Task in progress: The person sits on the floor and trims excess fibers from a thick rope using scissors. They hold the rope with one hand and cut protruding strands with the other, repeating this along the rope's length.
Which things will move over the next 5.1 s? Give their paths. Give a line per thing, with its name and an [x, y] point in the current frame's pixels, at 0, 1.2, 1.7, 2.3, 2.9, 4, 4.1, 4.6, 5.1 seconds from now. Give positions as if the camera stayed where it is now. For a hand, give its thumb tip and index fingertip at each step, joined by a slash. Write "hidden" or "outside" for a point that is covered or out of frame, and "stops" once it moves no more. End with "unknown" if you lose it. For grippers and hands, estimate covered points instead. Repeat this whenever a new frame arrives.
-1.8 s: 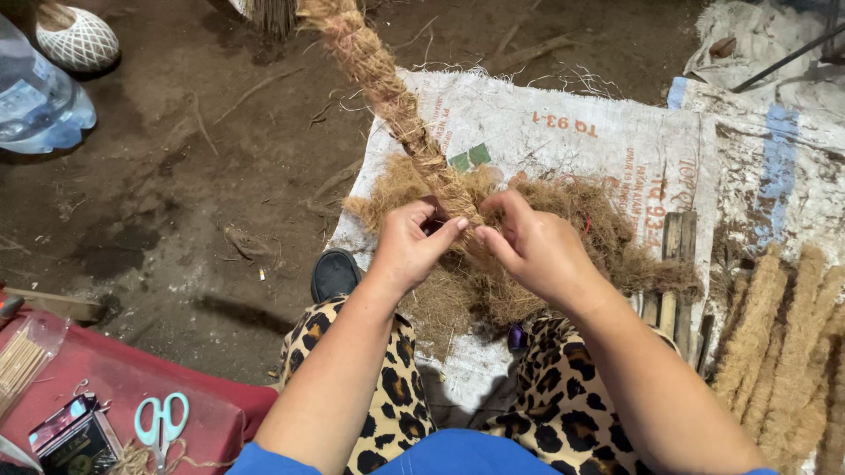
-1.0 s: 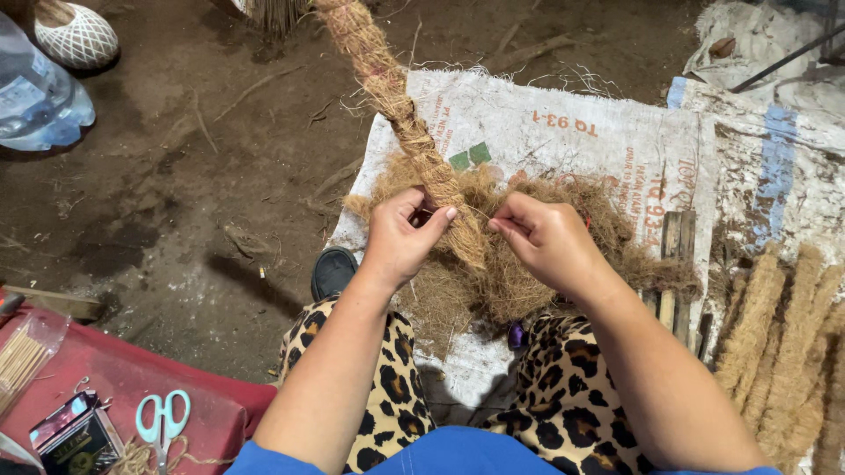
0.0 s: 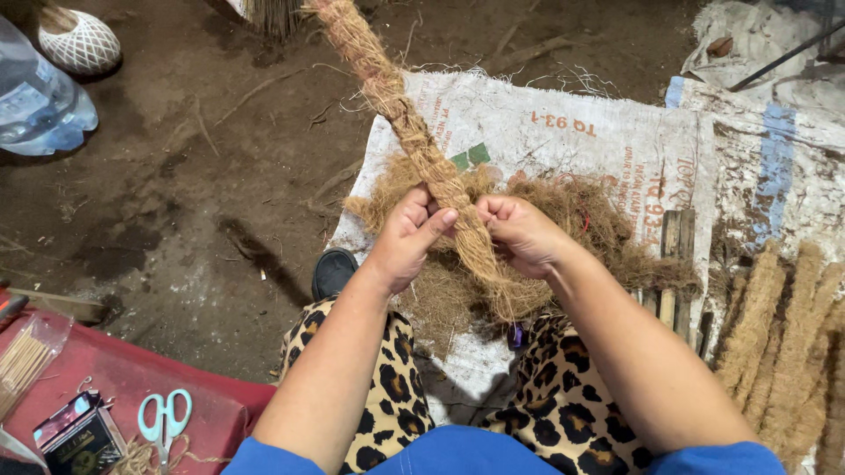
thick coconut fiber rope: [422, 148] [368, 120] [364, 118] [377, 114] [385, 119] [400, 134] [398, 134] [405, 136] [413, 137]
left hand: [452, 214]/[455, 198] [440, 186]/[431, 178] [434, 183]/[426, 164] [443, 191]/[435, 180] [438, 201]/[434, 174] [444, 207]/[446, 185] [441, 209]/[443, 183] [443, 207]/[447, 192] [448, 207]/[452, 186]
right hand: [477, 212]/[484, 222] [431, 225]/[442, 259] [445, 247]/[461, 253] [479, 206]/[498, 229] [475, 203]/[491, 221] [474, 214]/[459, 201] [474, 208]/[459, 193] [463, 209]/[451, 202] [460, 212]/[447, 204]

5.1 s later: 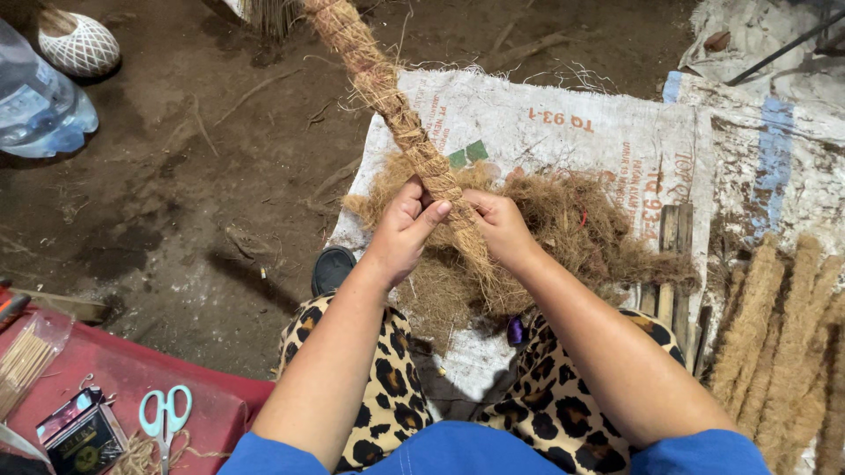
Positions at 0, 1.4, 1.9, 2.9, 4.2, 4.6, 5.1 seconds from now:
thick coconut fiber rope: [411, 137] [360, 113] [354, 113] [372, 131] [599, 158] [615, 143] [425, 148]
scissors with light blue handles: [165, 424] [165, 424] [165, 424] [165, 424] [269, 320] [276, 328] [364, 317]
left hand: [446, 206]/[450, 186] [435, 181]/[427, 178] [434, 182]/[426, 170] [426, 176]/[414, 158] [638, 242]/[622, 248] [657, 245]/[636, 247] [473, 192]/[461, 184]
right hand: [458, 212]/[446, 204] [419, 255]/[407, 254] [427, 256]/[429, 265] [470, 274]/[472, 273] [302, 305]/[283, 301] [287, 307]/[276, 303] [403, 314]/[385, 255]

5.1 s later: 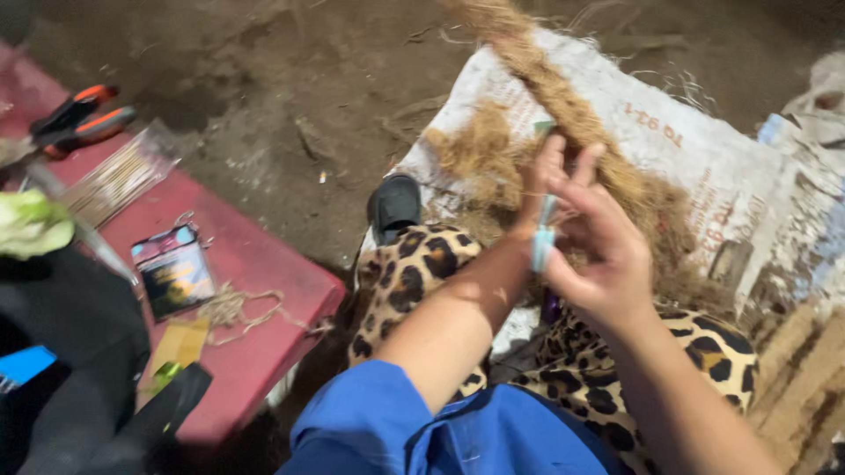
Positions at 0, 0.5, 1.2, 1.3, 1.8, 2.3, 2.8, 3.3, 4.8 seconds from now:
thick coconut fiber rope: [560, 100] [487, 71] [485, 76] [484, 73] [494, 75] [488, 76] [478, 69] [474, 71] [497, 82]
scissors with light blue handles: [544, 232] [564, 259] [561, 239] [560, 239] [574, 239] [576, 245] [563, 250] [563, 261] [647, 269]
left hand: [593, 158]/[584, 146] [565, 138]/[557, 133] [560, 141]/[552, 129] [558, 140]/[551, 126] [565, 148]/[558, 138] [558, 147]/[548, 146] [553, 139]/[546, 127] [546, 135]/[533, 138] [553, 145]/[544, 126]
right hand: [537, 248]/[548, 184] [561, 268]/[536, 252] [569, 243]/[528, 238] [568, 246]/[529, 239] [587, 244]/[539, 240] [591, 247]/[534, 243] [568, 254]/[531, 247] [569, 267]/[520, 255] [659, 289]/[573, 263]

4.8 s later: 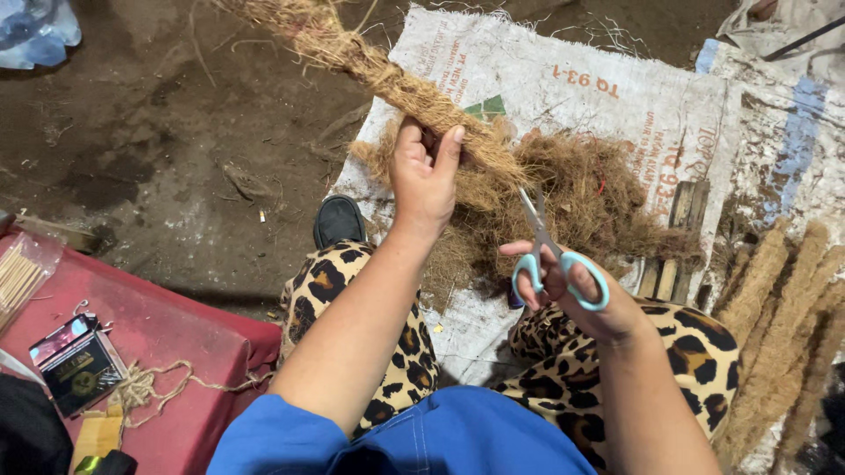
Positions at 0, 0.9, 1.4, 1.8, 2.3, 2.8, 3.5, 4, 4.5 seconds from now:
thick coconut fiber rope: [385, 79] [406, 70] [413, 76] [392, 77] [390, 73] [377, 66] [372, 65] [376, 63] [345, 67]
scissors with light blue handles: [552, 255] [440, 313] [419, 323] [401, 332] stops
left hand: [459, 133]/[447, 115] [450, 105]/[439, 97] [465, 124]/[454, 109] [466, 141]/[457, 135] [469, 144]/[462, 138] [467, 146]/[459, 134] [469, 145]/[461, 147] [478, 156]/[464, 160] [470, 171]/[459, 166]
right hand: [579, 270]/[505, 252] [454, 331]/[447, 278] [392, 347]/[391, 319] [424, 342]/[416, 320] [471, 201]/[476, 203] [472, 198]/[468, 192] [470, 198]/[478, 204] [499, 171]/[512, 175] [508, 174]/[518, 179]

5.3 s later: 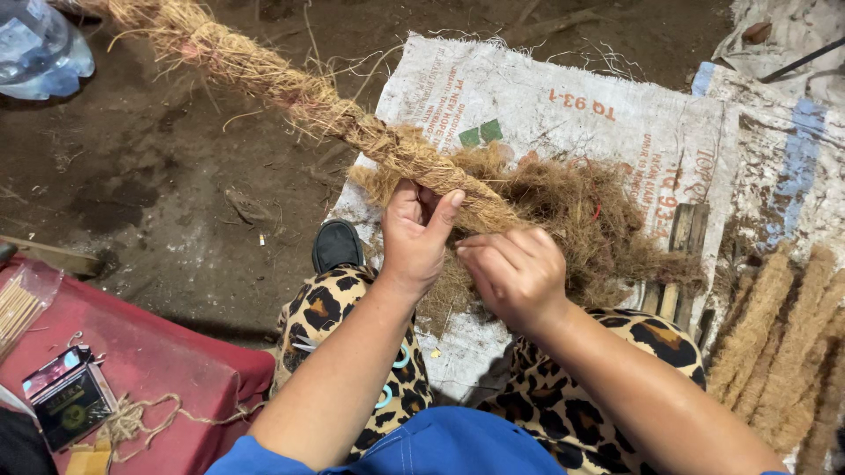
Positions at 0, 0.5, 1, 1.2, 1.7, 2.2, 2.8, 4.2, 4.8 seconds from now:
thick coconut fiber rope: [323, 111] [320, 113] [300, 114] [306, 110] [299, 106] [332, 105] [350, 121] [388, 124] [409, 135]
left hand: [459, 194]/[444, 190] [454, 199]/[441, 180] [462, 207]/[448, 217] [463, 209]/[450, 218] [461, 229]/[455, 206] [462, 234]/[462, 207] [462, 252]/[452, 186] [465, 236]/[452, 223] [469, 253]/[475, 220]
right hand: [463, 250]/[471, 257] [479, 228]/[492, 243] [480, 238]/[480, 252] [499, 216]/[514, 221] [516, 230]/[513, 229] [514, 239]/[522, 244] [514, 254]/[515, 257] [529, 251]/[538, 250] [517, 214]/[522, 219]

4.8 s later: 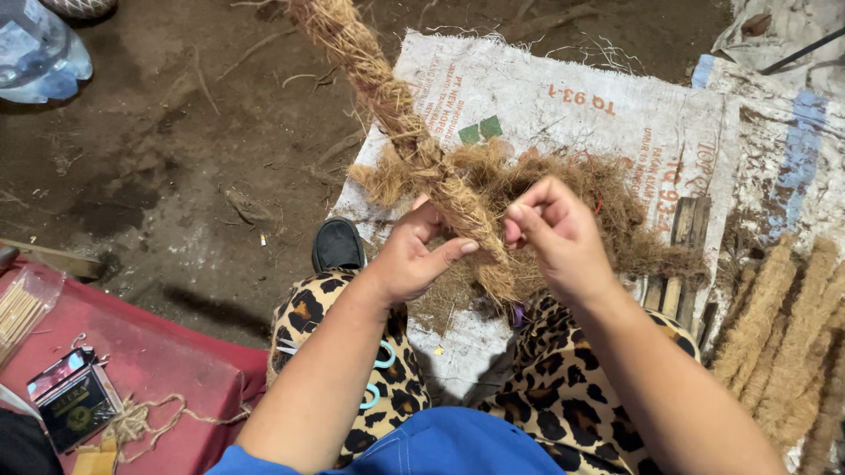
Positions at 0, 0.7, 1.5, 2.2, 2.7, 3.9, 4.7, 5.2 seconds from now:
thick coconut fiber rope: [407, 132] [404, 131] [394, 126] [323, 117] [316, 118] [299, 117] [285, 114] [270, 114]
left hand: [469, 249]/[475, 216] [475, 237]/[485, 209] [474, 234]/[475, 210] [470, 221]/[464, 200] [470, 217]/[459, 192] [469, 216]/[460, 192] [465, 212]/[453, 190] [458, 207]/[449, 186]
right hand: [516, 209]/[522, 214] [499, 213]/[503, 219] [505, 220]/[512, 222] [499, 236]/[514, 223] [497, 235]/[495, 232] [507, 232]/[508, 214] [532, 213]/[530, 207] [452, 249]/[468, 245]

